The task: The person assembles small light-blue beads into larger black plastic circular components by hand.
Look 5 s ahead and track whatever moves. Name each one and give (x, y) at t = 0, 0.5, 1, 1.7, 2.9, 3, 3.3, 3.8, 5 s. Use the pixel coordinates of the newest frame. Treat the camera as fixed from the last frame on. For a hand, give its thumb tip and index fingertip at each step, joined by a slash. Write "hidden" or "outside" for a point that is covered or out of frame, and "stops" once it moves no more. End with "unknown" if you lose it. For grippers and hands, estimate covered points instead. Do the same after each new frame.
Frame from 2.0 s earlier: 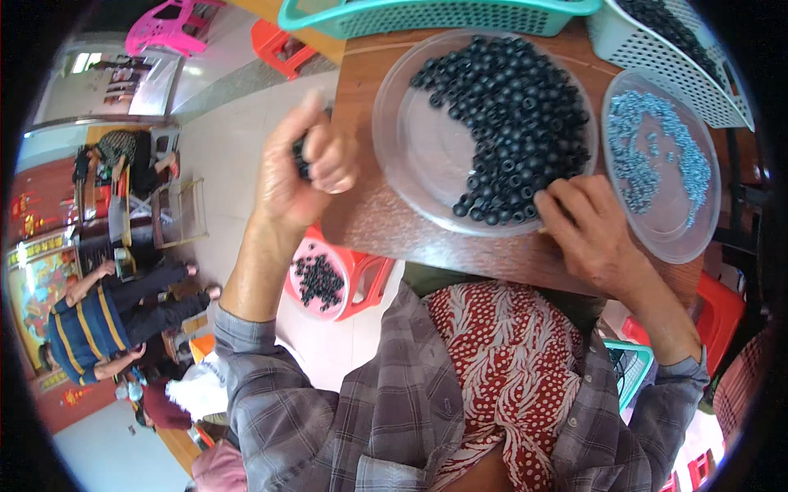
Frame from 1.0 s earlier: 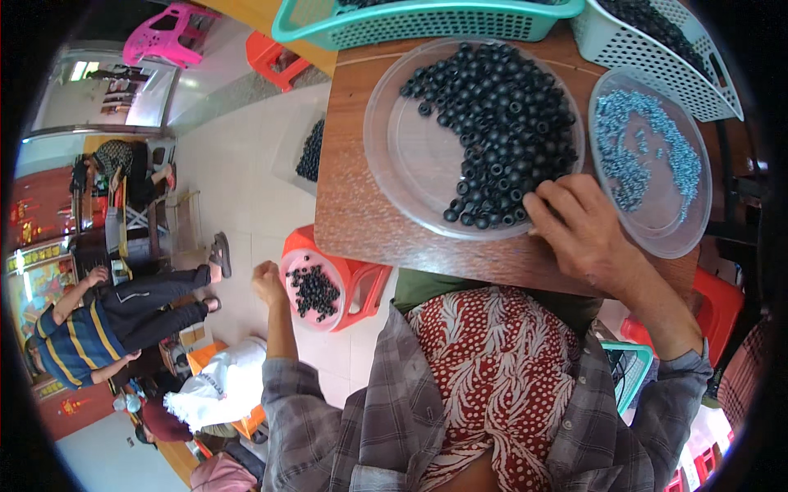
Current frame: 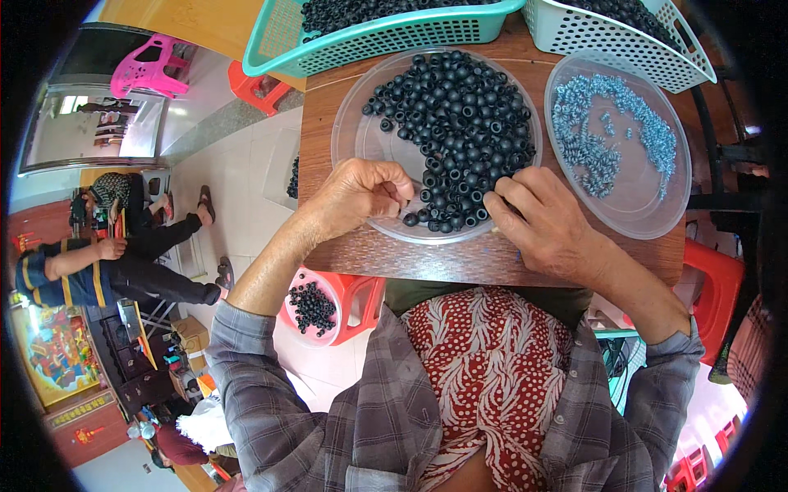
small bunch of black plastic components: (412, 219) (421, 213) (423, 207) (378, 181) hidden hidden hidden hidden hidden
round black plastic component: hidden hidden hidden hidden (470, 194) (470, 196) (475, 211) (524, 225) (560, 211)
left hand: (395, 214)/(403, 205) (419, 226)/(420, 204) (419, 223)/(424, 200) (366, 168)/(385, 161) (279, 290)/(276, 286) (283, 295)/(281, 292) (275, 285)/(268, 278) (520, 250)/(518, 220) (553, 222)/(552, 211)
right hand: (511, 231)/(498, 202) (509, 231)/(496, 203) (511, 231)/(498, 202) (511, 234)/(496, 199) (476, 206)/(478, 186) (478, 208)/(479, 188) (482, 222)/(487, 206) (524, 236)/(524, 222) (570, 219)/(569, 205)

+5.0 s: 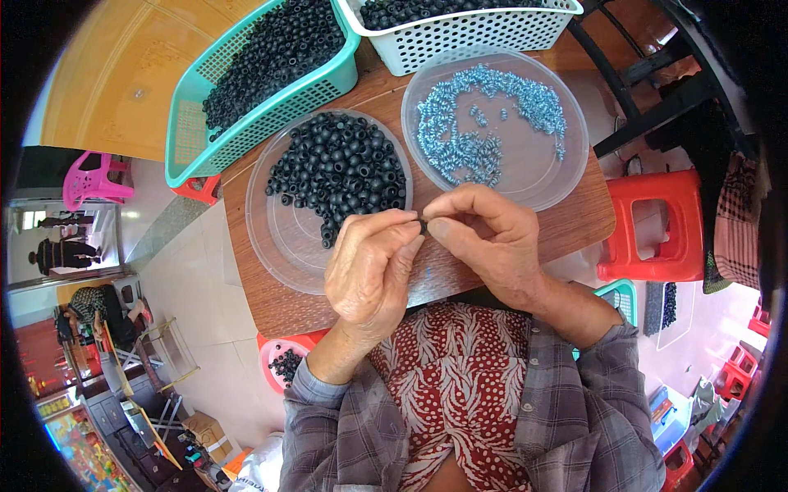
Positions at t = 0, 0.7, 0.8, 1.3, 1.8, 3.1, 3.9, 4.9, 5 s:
round black plastic component: (422, 226) (435, 218) (435, 227) (468, 223) (470, 237) (471, 238) hidden (479, 240) (478, 240)
left hand: (421, 238)/(410, 232) (434, 229)/(425, 223) (430, 239)/(420, 227) (449, 221)/(460, 210) (456, 232)/(468, 225) (457, 235)/(466, 227) unknown
right hand: (437, 229)/(431, 217) (448, 222)/(448, 215) (444, 230)/(448, 224) (467, 289)/(464, 264) (509, 137)/(508, 136) (483, 141)/(490, 133) (494, 135)/(487, 126) (493, 240)/(488, 236) (491, 240)/(487, 235)

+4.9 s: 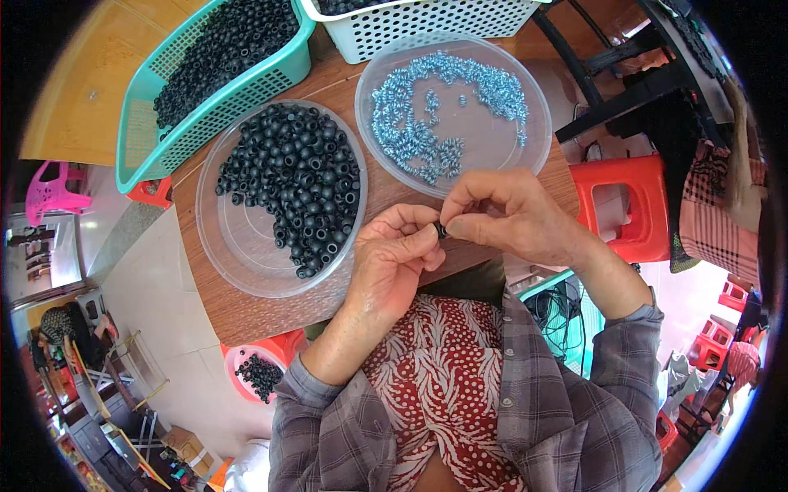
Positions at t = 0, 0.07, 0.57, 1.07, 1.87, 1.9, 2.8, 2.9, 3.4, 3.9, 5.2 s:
round black plastic component: (440, 230) (439, 231) (440, 232) (425, 182) (411, 178) (410, 181) (436, 210) (434, 210) (436, 210) (434, 207) (449, 218)
small black plastic plug: hidden hidden hidden (415, 213) hidden hidden (446, 202) (446, 200) (456, 194) (446, 203) hidden
small light-blue bead: (445, 226) (444, 227) (436, 204) (426, 179) (413, 175) (412, 178) (428, 197) (430, 199) (437, 209) hidden hidden
left hand: (426, 228)/(430, 217) (427, 229)/(430, 217) (429, 231)/(430, 220) (405, 189)/(411, 173) (397, 190)/(399, 168) (393, 192)/(396, 168) (422, 217)/(415, 197) (422, 217)/(415, 197) (422, 218)/(417, 200) (422, 216)/(418, 199) (437, 230)/(430, 219)
right hand: (456, 230)/(450, 226) (453, 230)/(449, 225) (449, 229)/(455, 225) (450, 223)/(446, 206) (434, 231)/(431, 210) (440, 234)/(435, 213) (451, 212)/(445, 194) (451, 210)/(445, 192) (466, 199)/(455, 181) (455, 211)/(447, 194) (460, 245)/(461, 217)

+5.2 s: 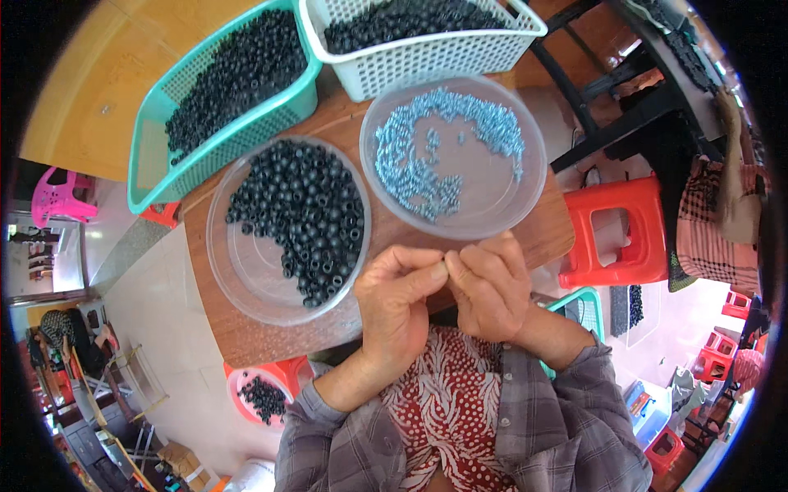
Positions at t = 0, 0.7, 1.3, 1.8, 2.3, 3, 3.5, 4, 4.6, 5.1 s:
round black plastic component: hidden hidden hidden hidden (303, 290) (413, 279) (415, 273) (423, 279) (428, 274) (437, 286)
left hand: (433, 271)/(427, 261) (320, 284)/(308, 265) (290, 287)/(277, 275) (281, 276)/(271, 256) (302, 300)/(290, 274) (397, 278)/(398, 268) (412, 281)/(393, 256) (422, 291)/(396, 250) (417, 275)/(411, 259) (431, 290)/(426, 275)
right hand: (455, 283)/(455, 259) (502, 33)/outside unknown

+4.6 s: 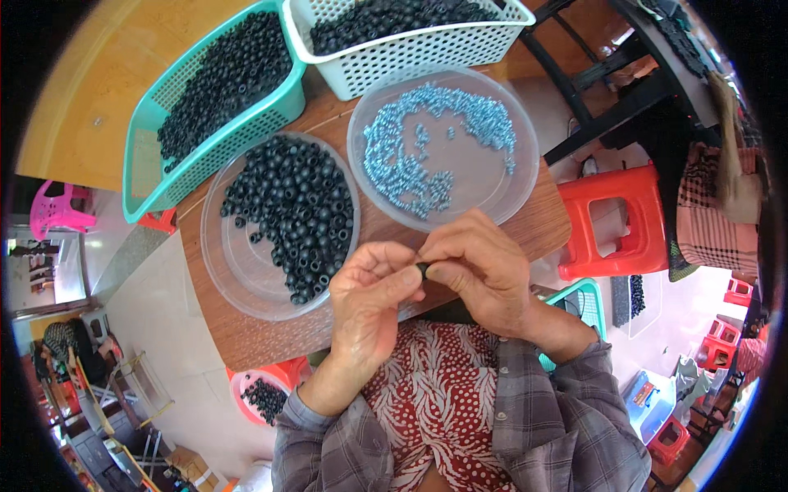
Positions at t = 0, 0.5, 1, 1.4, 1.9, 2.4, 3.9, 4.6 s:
left hand: (409, 271)/(403, 254) (425, 285)/(420, 269) (419, 283)/(415, 270) (419, 283)/(413, 273) (418, 283)/(412, 273) (416, 282)/(410, 273) (416, 284)/(409, 273) (413, 278)/(407, 268)
right hand: (433, 271)/(435, 257) (451, 225)/(450, 214) (460, 156)/(438, 151) (464, 151)/(448, 144) (474, 147)/(458, 145) (457, 157)/(451, 151) (476, 144)/(474, 142) (463, 170)/(466, 170)

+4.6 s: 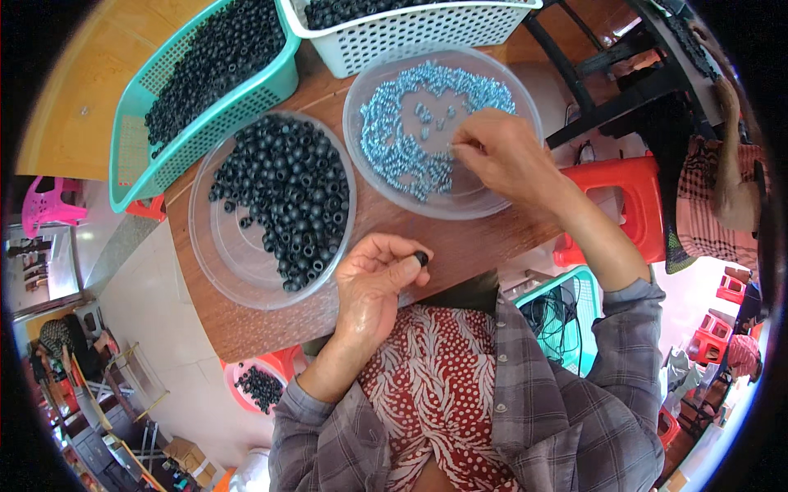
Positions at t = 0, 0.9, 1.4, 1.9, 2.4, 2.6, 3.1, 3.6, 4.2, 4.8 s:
round black plastic component: (420, 258) (418, 268) (415, 262) (406, 269) (411, 310) (409, 308) (402, 305) (399, 301) (389, 298) (388, 237)
small black plastic plug: hidden hidden hidden hidden hidden hidden hidden hidden (365, 232) (400, 243)
left hand: (413, 262)/(406, 252) (415, 274)/(405, 256) (409, 267)/(401, 248) (403, 277)/(389, 245) (407, 319)/(402, 287) (403, 318)/(399, 285) (396, 313)/(392, 280) (394, 309)/(389, 277) (385, 303)/(373, 272) (382, 247)/(366, 230)
right hand: (465, 150)/(467, 150) (431, 268)/(446, 261) (428, 266)/(438, 261) (380, 211)/(376, 196) (318, 228)/(294, 218) (296, 238)/(272, 227) (274, 225)/(263, 224) (255, 225)/(256, 221) (373, 243)/(373, 230) (411, 255)/(419, 245)

